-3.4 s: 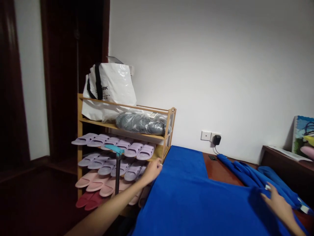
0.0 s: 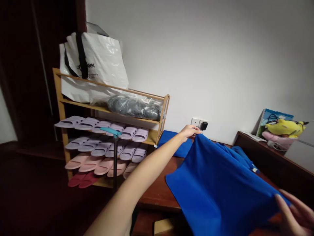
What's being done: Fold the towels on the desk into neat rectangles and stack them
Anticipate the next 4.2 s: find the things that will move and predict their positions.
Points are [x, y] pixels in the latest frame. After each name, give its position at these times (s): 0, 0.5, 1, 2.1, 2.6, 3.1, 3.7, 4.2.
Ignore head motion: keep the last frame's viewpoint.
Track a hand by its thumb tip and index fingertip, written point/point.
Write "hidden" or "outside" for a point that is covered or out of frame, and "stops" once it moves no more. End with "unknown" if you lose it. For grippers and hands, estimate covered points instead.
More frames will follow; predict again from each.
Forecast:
blue towel: [223, 187] [228, 160] [214, 156] [203, 151] [212, 146] [199, 184] [181, 186] [177, 188]
left hand: [205, 133]/[201, 132] [198, 115]/[197, 110] [183, 112]/[183, 108] [176, 112]/[175, 110] [173, 112]/[171, 111] [157, 133]/[154, 129] [158, 150]/[162, 148] [173, 156]/[172, 150]

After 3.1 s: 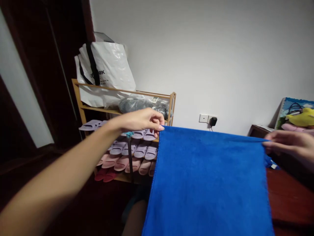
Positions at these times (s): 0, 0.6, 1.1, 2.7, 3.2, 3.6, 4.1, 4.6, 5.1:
blue towel: [210, 180] [193, 181] [189, 183] [205, 192] [206, 155] [207, 148] [198, 148] [191, 156] [188, 161]
left hand: [164, 131]/[161, 128] [168, 147]/[171, 145] [183, 152]/[182, 147] [171, 165]/[168, 164] [169, 113]/[164, 113] [167, 100]/[162, 103] [178, 112]/[173, 113] [177, 124]/[176, 124] [184, 144]/[181, 139]
right hand: [266, 145]/[266, 141] [211, 153]/[214, 152] [196, 153]/[196, 149] [245, 178]/[245, 173] unknown

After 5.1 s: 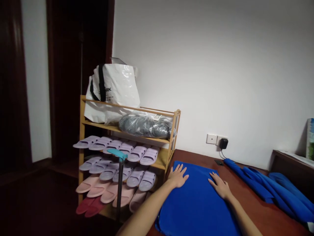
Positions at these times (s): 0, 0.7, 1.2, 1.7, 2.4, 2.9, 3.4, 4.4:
blue towel: [195, 200] [195, 214] [198, 206] [206, 223] [210, 232] [203, 224] [201, 215] hidden
left hand: [190, 173]/[187, 165] [196, 183]/[193, 172] [191, 177]/[189, 172] outside outside outside outside/[186, 225] unknown
right hand: [209, 178]/[210, 172] [202, 180]/[205, 171] [215, 181]/[221, 177] unknown

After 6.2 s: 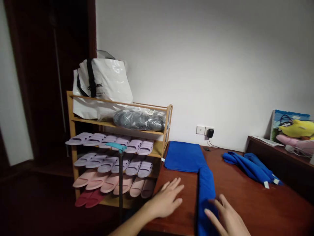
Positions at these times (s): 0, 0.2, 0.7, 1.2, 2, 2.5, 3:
blue towel: [207, 197] [207, 198] [196, 206] [196, 206] [218, 215] [223, 212] [219, 216]
left hand: [180, 199]/[185, 185] [189, 212]/[194, 197] [192, 211]/[193, 193] [192, 220]/[195, 198] [193, 219]/[195, 197] [190, 225]/[192, 202] [171, 226]/[179, 205]
right hand: [205, 209]/[206, 199] [200, 198]/[205, 197] [203, 203]/[206, 210] [196, 232]/[190, 223] [218, 229]/[212, 206] unknown

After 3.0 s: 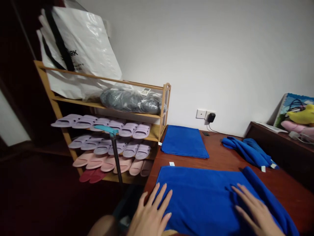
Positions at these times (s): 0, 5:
left hand: [166, 211]/[175, 192] [153, 151]/[152, 151]

